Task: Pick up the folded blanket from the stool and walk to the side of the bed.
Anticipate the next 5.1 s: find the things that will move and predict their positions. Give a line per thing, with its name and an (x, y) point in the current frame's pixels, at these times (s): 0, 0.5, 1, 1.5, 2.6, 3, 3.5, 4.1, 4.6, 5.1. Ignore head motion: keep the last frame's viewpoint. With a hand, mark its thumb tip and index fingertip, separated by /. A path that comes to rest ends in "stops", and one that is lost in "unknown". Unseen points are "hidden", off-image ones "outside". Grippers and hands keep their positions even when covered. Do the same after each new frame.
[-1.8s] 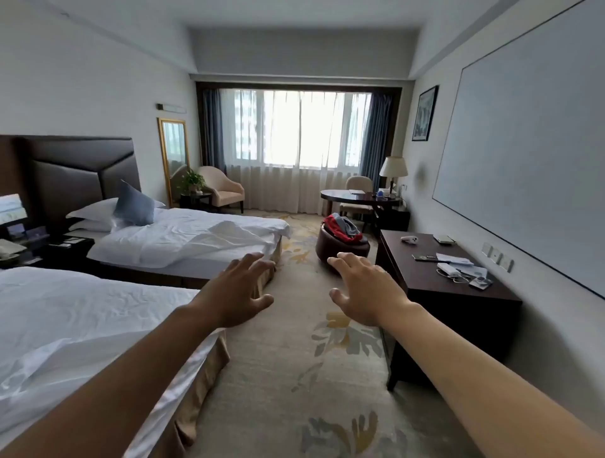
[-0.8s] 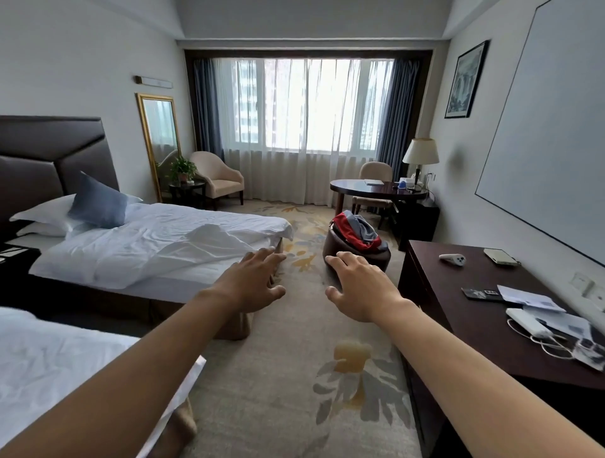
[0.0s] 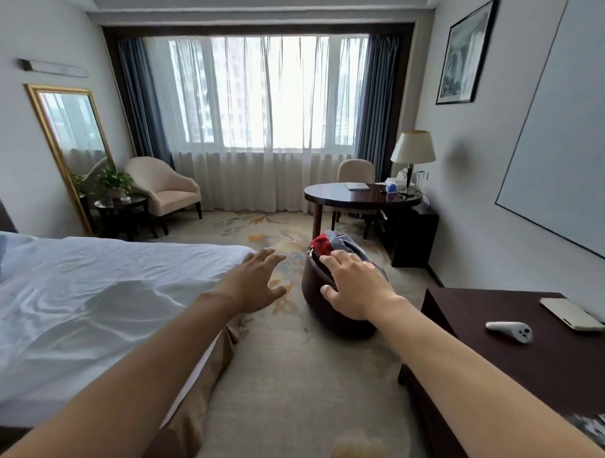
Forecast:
grey-blue and red blanket: (333, 246) (333, 246) (333, 246) (333, 246) (346, 244) (338, 227) (323, 205) (275, 182) (215, 181) (180, 211)
left hand: (287, 286)/(284, 250) (297, 216)/(297, 200) (311, 193)/(312, 183) (324, 203)/(325, 199) (343, 234)/(345, 235) (332, 220)/(335, 221) (316, 197)/(319, 197) (262, 170)/(264, 169) (200, 163)/(201, 162) (164, 200)/(164, 201)
right hand: (322, 285)/(324, 252) (316, 216)/(317, 203) (325, 191)/(326, 184) (334, 205)/(337, 203) (347, 240)/(347, 240) (335, 223)/(336, 223) (319, 198)/(319, 199) (267, 172)/(265, 172) (205, 166)/(204, 165) (170, 202)/(166, 203)

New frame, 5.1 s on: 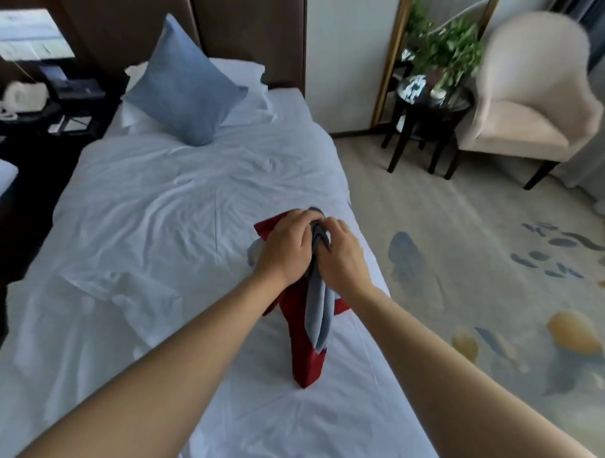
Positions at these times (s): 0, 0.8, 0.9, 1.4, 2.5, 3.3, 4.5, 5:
grey-blue and red blanket: (308, 297) (302, 298) (298, 280) stops
left hand: (306, 229)/(317, 223) (308, 289)/(313, 275) (319, 283)/(324, 269) outside outside outside unknown
right hand: (322, 240)/(315, 231) (323, 295)/(333, 280) (337, 295)/(348, 279) outside unknown

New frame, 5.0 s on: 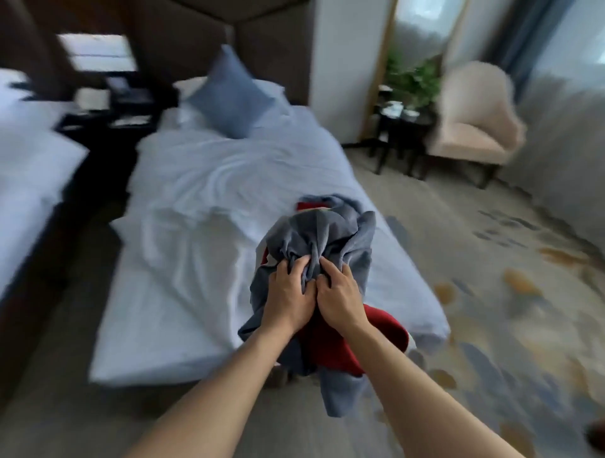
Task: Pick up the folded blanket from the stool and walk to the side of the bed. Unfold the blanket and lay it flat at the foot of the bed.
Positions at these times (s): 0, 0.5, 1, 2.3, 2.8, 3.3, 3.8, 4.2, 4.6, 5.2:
grey-blue and red blanket: (321, 297) outside outside outside outside outside outside stops
white duvet: (28, 179) (28, 179) (28, 179) (28, 179) (28, 179) (28, 179) (28, 179) (28, 179) outside outside
left hand: (297, 277)/(293, 254) outside outside outside outside outside outside outside outside outside
right hand: (309, 275)/(303, 255) outside outside outside outside outside outside outside outside outside

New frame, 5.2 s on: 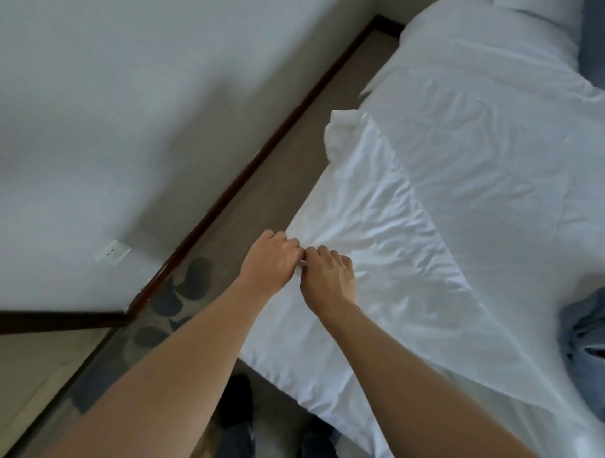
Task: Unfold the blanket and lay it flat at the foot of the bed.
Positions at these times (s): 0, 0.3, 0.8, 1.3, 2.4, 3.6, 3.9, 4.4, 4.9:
grey-blue and red blanket: (584, 349) (584, 349) (584, 349) (584, 349) outside (524, 304) (552, 314) (552, 314) (564, 317)
white duvet: (463, 227) (381, 249) (339, 295) (462, 192) stops
left hand: (285, 259)/(285, 267) (226, 296)/(226, 295) (190, 337)/(188, 339) (310, 282)/(315, 289) (594, 316)/(594, 315) (440, 235)/(439, 226) (465, 234)/(473, 232) (470, 227)/(468, 231) (490, 224)/(477, 225)
right hand: (304, 265)/(304, 268) (226, 297)/(228, 298) (187, 342)/(191, 331) (330, 299)/(329, 285) outside (472, 224)/(463, 222) (487, 226)/(475, 219) (481, 228)/(470, 228) (528, 218)/(516, 221)

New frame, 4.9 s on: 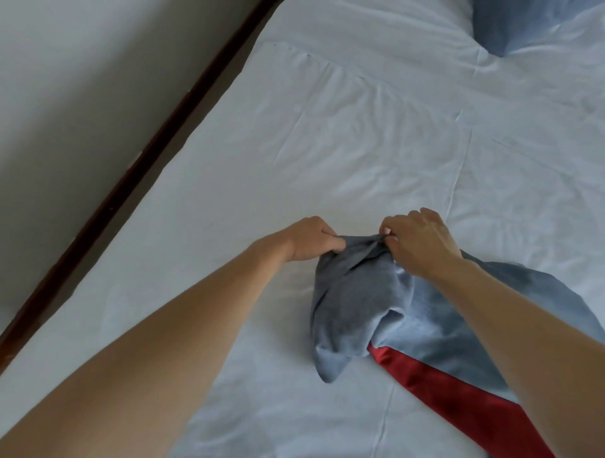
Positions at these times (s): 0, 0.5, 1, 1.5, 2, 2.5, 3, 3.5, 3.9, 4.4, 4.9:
grey-blue and red blanket: (454, 335) (393, 312) (396, 322) (343, 311) (253, 293) (270, 282) (257, 280) (249, 279) (224, 275) (206, 277) (191, 284)
left hand: (340, 249)/(328, 251) (286, 242)/(291, 246) (293, 268)/(292, 265) (204, 223)/(192, 230) (173, 218)/(170, 201) (215, 204)/(203, 213) (189, 227)/(177, 231) (179, 240)/(180, 241) (137, 239)/(142, 229) (98, 278)/(110, 270) (77, 276)/(75, 278)
right hand: (395, 232)/(385, 235) (295, 235)/(297, 230) (324, 245)/(321, 249) (258, 224)/(254, 209) (227, 189)/(219, 187) (231, 192)/(221, 186) (205, 186)/(198, 186) (190, 177)/(188, 183) (157, 204)/(154, 209) (140, 214)/(137, 217) (99, 229)/(102, 231)

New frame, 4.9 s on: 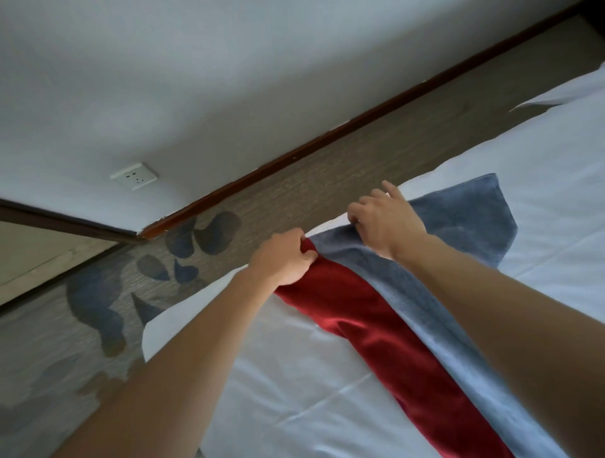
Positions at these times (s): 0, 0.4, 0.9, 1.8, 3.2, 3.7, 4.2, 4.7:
grey-blue and red blanket: (430, 340) (404, 322) (490, 414) outside outside outside outside outside
left hand: (316, 250)/(309, 247) (275, 230)/(270, 220) (516, 277)/(517, 270) (546, 318)/(541, 315) outside outside outside outside
right hand: (357, 217)/(353, 217) (358, 212)/(348, 195) (552, 324)/(557, 302) outside/(604, 383) outside outside outside outside

